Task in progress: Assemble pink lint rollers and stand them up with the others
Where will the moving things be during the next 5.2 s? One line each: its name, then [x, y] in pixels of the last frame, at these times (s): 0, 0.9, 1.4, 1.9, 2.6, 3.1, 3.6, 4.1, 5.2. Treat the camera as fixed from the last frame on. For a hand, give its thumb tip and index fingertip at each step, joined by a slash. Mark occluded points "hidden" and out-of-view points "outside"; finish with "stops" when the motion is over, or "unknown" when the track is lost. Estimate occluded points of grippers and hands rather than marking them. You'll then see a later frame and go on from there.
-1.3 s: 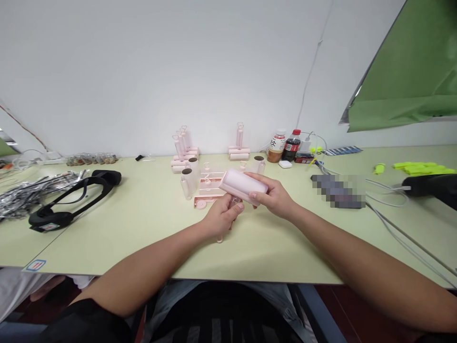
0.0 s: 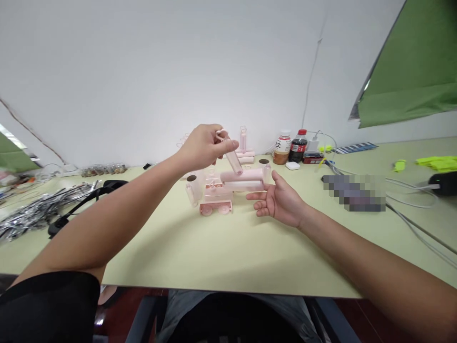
pink lint roller: [241, 175] [215, 145] [210, 154] stops
white adhesive roll: [194, 188] [194, 188] [194, 188] [194, 187] [227, 159] [260, 188] [252, 203] [248, 216] [249, 215]
pink round end cap: [224, 210] [224, 210] [224, 210] [224, 210] [224, 210] [224, 202] [225, 193] [229, 199] [237, 198]
left hand: [236, 145]/[225, 148] [209, 136]/[205, 134] [213, 141]/[203, 135] [202, 173]/[192, 170] [213, 155]/[206, 163] [222, 214]/[221, 221] [226, 192]/[221, 200] [233, 193]/[230, 196] [234, 201]/[230, 202]
right hand: [269, 170]/[249, 184] [249, 197]/[244, 194] [247, 201]/[242, 200] [246, 201]/[241, 196] [247, 197]/[240, 189] [261, 183]/[258, 185] [247, 209]/[245, 202] [242, 222]/[242, 217] [242, 219]/[241, 214]

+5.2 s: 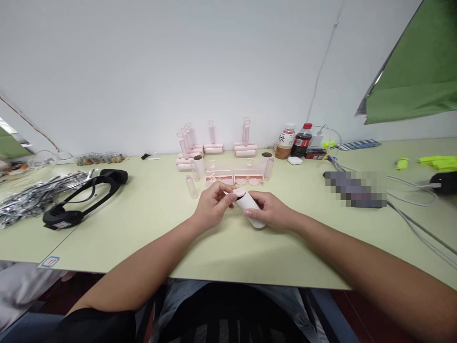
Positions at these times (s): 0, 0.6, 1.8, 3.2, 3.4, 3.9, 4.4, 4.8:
white adhesive roll: [250, 209] [249, 206] [253, 205] [251, 187] [250, 188] [250, 190] [251, 188] [254, 185]
pink round end cap: [239, 191] [240, 190] [244, 190] [269, 183] [268, 187] [268, 194] hidden hidden
pink round end cap: hidden hidden hidden [232, 188] [231, 187] [231, 187] [233, 184] [237, 179]
left hand: [236, 194]/[231, 195] [226, 192]/[231, 177] [216, 215]/[213, 221] [235, 193]/[229, 187] [236, 193]/[227, 189] [236, 194]/[226, 190] [236, 196]/[228, 184] [232, 200]/[233, 182]
right hand: [243, 213]/[241, 208] [244, 210]/[244, 207] [246, 206]/[250, 203] [260, 180]/[259, 180] [258, 183]/[257, 181] [253, 188]/[251, 186] [255, 185]/[252, 184] [259, 181]/[256, 179]

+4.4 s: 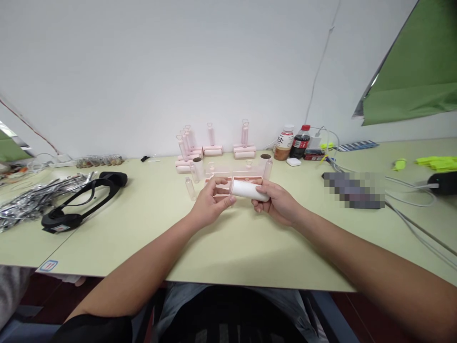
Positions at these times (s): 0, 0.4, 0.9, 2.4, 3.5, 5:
white adhesive roll: [251, 190] [254, 186] [253, 187] [240, 214] [239, 221] [244, 228]
pink round end cap: [232, 186] [237, 181] [235, 183] hidden [236, 205] [237, 211]
pink roller frame: hidden hidden [221, 211] [231, 197] [229, 228] [236, 235]
left hand: [235, 198]/[227, 186] [231, 202]/[233, 184] [220, 212]/[212, 215] [234, 192]/[234, 190] [239, 210]/[247, 200] [244, 216]/[249, 205]
right hand: [254, 187]/[252, 185] [258, 182]/[255, 181] [258, 185]/[256, 181] [246, 192]/[233, 191] [244, 196]/[228, 218] [239, 206]/[232, 223]

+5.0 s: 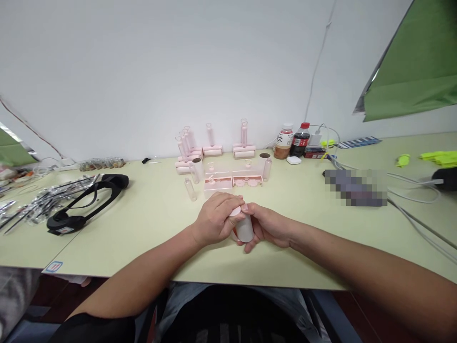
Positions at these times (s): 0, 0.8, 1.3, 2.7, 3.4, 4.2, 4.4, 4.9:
white adhesive roll: [243, 227] [239, 211] [247, 195] [254, 194] [252, 196] [249, 199] [248, 199] [257, 211]
pink round end cap: [236, 211] [227, 204] [237, 182] hidden hidden hidden hidden hidden
pink roller frame: [235, 234] [228, 211] [236, 199] [245, 199] [243, 201] [240, 206] [240, 206] [242, 213]
pink roller handle: [191, 190] [191, 190] [189, 180] [227, 199] [230, 205] stops
left hand: [243, 215]/[248, 203] [244, 215]/[234, 204] [200, 178]/[190, 165] [228, 203]/[229, 206] [237, 208]/[239, 208] [236, 212]/[241, 211] [237, 212]/[236, 214] [233, 198]/[232, 208]
right hand: [238, 206]/[231, 222] [237, 230]/[238, 221] [239, 207]/[241, 201] [248, 197]/[243, 192] [243, 204]/[241, 191] [242, 212]/[240, 195] [240, 213]/[240, 199] [268, 187]/[230, 214]

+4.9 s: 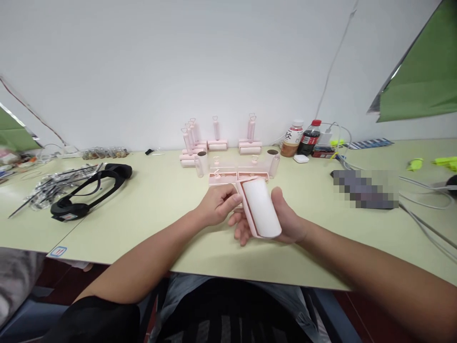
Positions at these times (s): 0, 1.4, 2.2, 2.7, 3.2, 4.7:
white adhesive roll: [264, 208] [294, 196] [299, 205] [302, 203] [301, 204] hidden
pink roller frame: [248, 210] [281, 191] [282, 195] [284, 192] [284, 193] [279, 175]
pink roller handle: [233, 201] [249, 206] [250, 211] [250, 211] [249, 211] [272, 203]
left hand: [239, 194]/[236, 204] [248, 206]/[243, 212] [253, 209]/[243, 221] [254, 209]/[242, 220] [253, 209]/[242, 218] [221, 190]/[222, 176]
right hand: [277, 184]/[235, 210] [262, 210]/[261, 214] [258, 212]/[258, 216] [257, 209]/[259, 214] [257, 210]/[259, 215] [263, 204]/[262, 206]

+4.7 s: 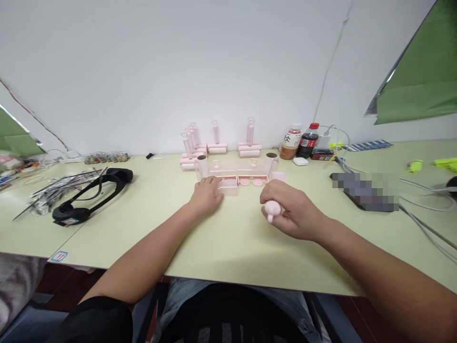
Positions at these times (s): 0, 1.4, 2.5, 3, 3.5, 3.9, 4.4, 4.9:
white adhesive roll: hidden [239, 187] [243, 166] [219, 152] stops
pink roller frame: [278, 177] [248, 184] [242, 156] [219, 147] stops
pink roller handle: [272, 206] [272, 191] [241, 129] [217, 133] stops
clear roller cover: [225, 191] [236, 187] [242, 168] [219, 154] stops
white adhesive roll: [203, 166] [203, 166] [203, 166] [203, 166] [203, 166] [203, 166] [202, 163] [272, 178]
left hand: [221, 193]/[222, 179] [232, 185]/[239, 183] [238, 108]/[235, 110] [214, 121]/[215, 121] [213, 130]/[212, 127] [211, 129]/[203, 122] [206, 160]/[202, 155] [261, 197]/[252, 190]
right hand: [263, 207]/[262, 209] [258, 196]/[256, 185] [269, 191]/[265, 183] [261, 198]/[254, 193] [257, 201]/[250, 192] [255, 203]/[249, 191] [250, 205]/[243, 197] [273, 173]/[258, 177]

